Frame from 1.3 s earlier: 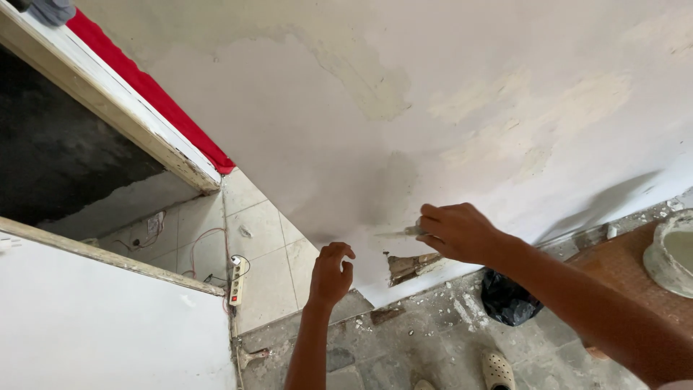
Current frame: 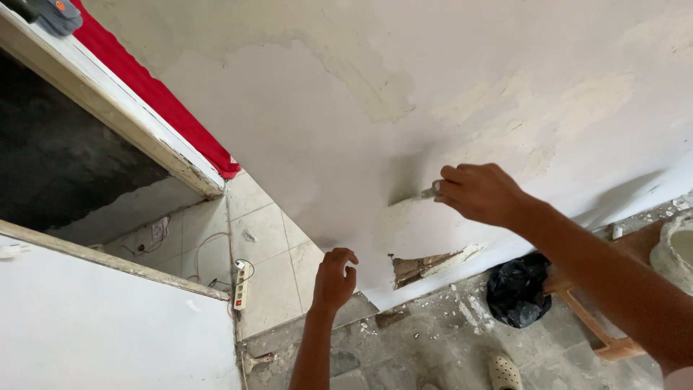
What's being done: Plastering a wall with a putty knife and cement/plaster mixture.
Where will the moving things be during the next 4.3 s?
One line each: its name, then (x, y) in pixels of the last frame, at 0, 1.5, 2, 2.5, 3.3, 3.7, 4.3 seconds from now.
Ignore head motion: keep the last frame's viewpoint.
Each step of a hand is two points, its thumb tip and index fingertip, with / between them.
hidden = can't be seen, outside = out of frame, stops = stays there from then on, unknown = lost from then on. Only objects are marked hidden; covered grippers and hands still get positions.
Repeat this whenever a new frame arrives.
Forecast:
putty knife with black handle: (430, 194) (459, 208) (408, 239) (483, 175) (569, 167) outside outside
left hand: (348, 269)/(353, 263) (349, 272)/(355, 267) (356, 274)/(362, 269) (354, 276)/(359, 272) (435, 227)/(443, 221) (542, 191)/(555, 180) (682, 225)/(687, 226)
right hand: (439, 200)/(444, 190) (468, 215)/(470, 206) (417, 248)/(418, 240) (504, 182)/(516, 171) (596, 176)/(610, 164) outside outside

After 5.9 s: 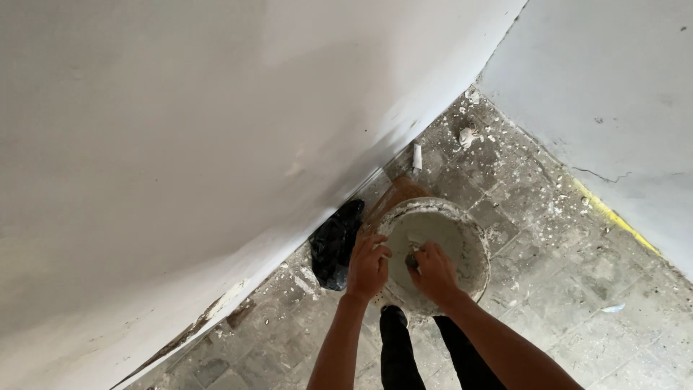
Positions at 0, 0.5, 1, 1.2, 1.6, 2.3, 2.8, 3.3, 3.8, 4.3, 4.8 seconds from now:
putty knife with black handle: (413, 261) (442, 251) (407, 268) (426, 257) (421, 277) (426, 278) (425, 268) (443, 252) (464, 270) stops
left hand: (381, 257)/(387, 256) (375, 260)/(381, 259) stops
right hand: (411, 268)/(415, 257) (440, 255)/(445, 249) (410, 283)/(410, 271) (422, 265)/(424, 257) (425, 285)/(423, 271) (430, 285)/(429, 275) (425, 276)/(423, 265) (459, 257)/(457, 251) (484, 299)/(487, 278) (485, 296)/(486, 278) (482, 283)/(476, 282)

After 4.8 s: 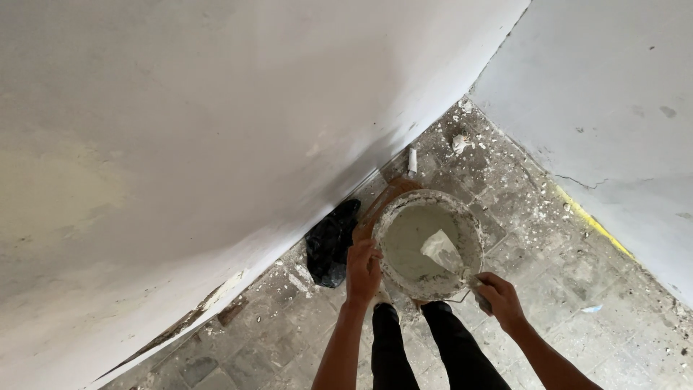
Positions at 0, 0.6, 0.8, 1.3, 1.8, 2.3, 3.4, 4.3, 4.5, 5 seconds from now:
putty knife with black handle: (460, 272) (448, 269) (446, 268) (450, 263) (451, 263) (444, 264) (457, 269) (436, 236) (435, 235) (445, 232)
left hand: (374, 257)/(378, 256) (372, 259)/(379, 257) (373, 258)/(380, 258) (372, 259)/(378, 258) (371, 258)/(377, 261) (368, 258)/(373, 257) (365, 262)/(371, 260) (387, 266)/(382, 256) (387, 268)/(381, 257) (368, 278)/(364, 270)
right hand: (477, 284)/(471, 284) (461, 283)/(447, 285) (453, 291)/(456, 283) (457, 284)/(463, 273) (456, 284)/(464, 278) (456, 286)/(464, 273) (477, 282)/(477, 272) (454, 223)/(452, 227) (454, 221)/(450, 227) (468, 224)/(464, 223)

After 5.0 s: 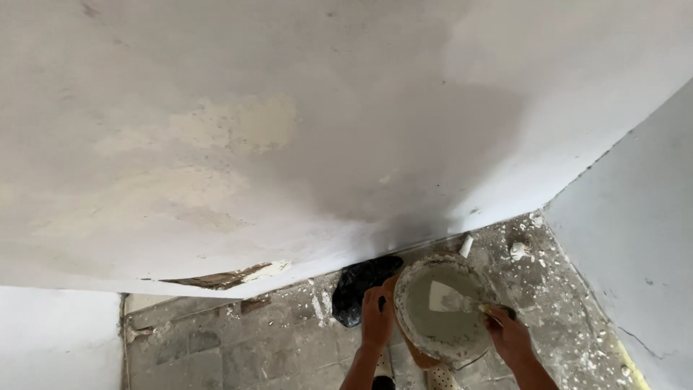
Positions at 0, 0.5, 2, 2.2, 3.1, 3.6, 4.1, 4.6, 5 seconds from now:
putty knife with black handle: (471, 305) (467, 285) (59, 254) (26, 271) outside outside outside outside outside
left hand: (386, 300)/(386, 292) (338, 320)/(340, 312) outside outside outside outside outside outside outside
right hand: (497, 307)/(492, 306) (514, 278)/(504, 284) (76, 224)/(83, 231) (43, 246)/(53, 248) outside outside outside outside outside

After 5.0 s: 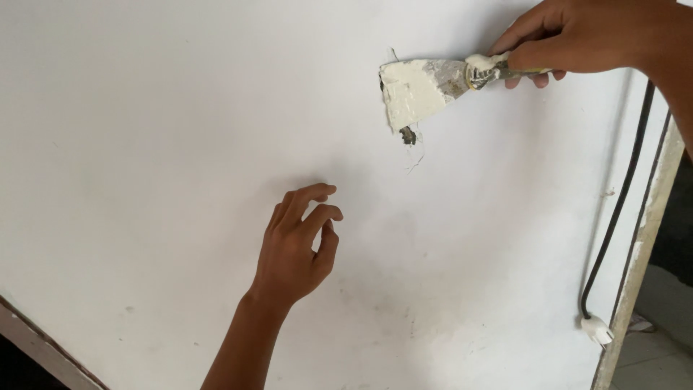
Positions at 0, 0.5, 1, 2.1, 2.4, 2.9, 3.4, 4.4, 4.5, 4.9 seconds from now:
putty knife with black handle: (472, 74) (475, 71) (456, 73) (491, 61) (471, 67) (473, 84) (471, 68) (460, 94) (471, 91) (471, 101)
left hand: (327, 228)/(335, 223) (329, 223)/(338, 218) (336, 225)/(346, 221) (328, 224)/(339, 220) (334, 217)/(345, 214) (329, 174)/(340, 169) (317, 168)/(327, 154) stops
right hand: (515, 60)/(502, 51) (516, 62)/(507, 58) (493, 65)/(481, 58) (530, 62)/(525, 46) (510, 62)/(506, 44) (516, 82)/(506, 70) (514, 67)/(511, 54) (497, 96)/(487, 80) (506, 94)/(500, 75) (512, 98)/(502, 82)

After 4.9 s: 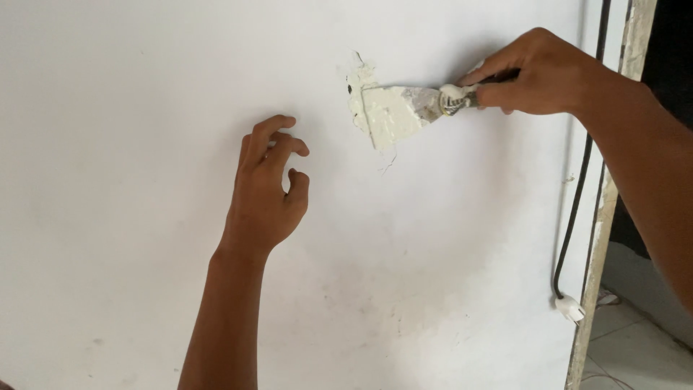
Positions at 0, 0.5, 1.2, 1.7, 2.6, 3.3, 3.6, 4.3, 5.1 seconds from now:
putty knife with black handle: (444, 101) (425, 112) (432, 107) (440, 88) (439, 101) (423, 79) (455, 61) (475, 32) (372, 100)
left hand: (292, 176)/(305, 159) (288, 177)/(302, 157) (288, 180)/(302, 163) (282, 186)/(296, 167) (274, 184)/(291, 163) (279, 193)/(294, 173) (281, 193)/(297, 173) (277, 184)/(296, 163) (267, 179)/(282, 158)
right hand: (484, 97)/(472, 81) (462, 110)/(455, 91) (467, 104)/(460, 87) (479, 83)/(474, 72) (468, 102)/(462, 90) (457, 77)/(447, 66) (490, 63)/(489, 52) (529, 37)/(542, 52) (388, 150)/(380, 108)

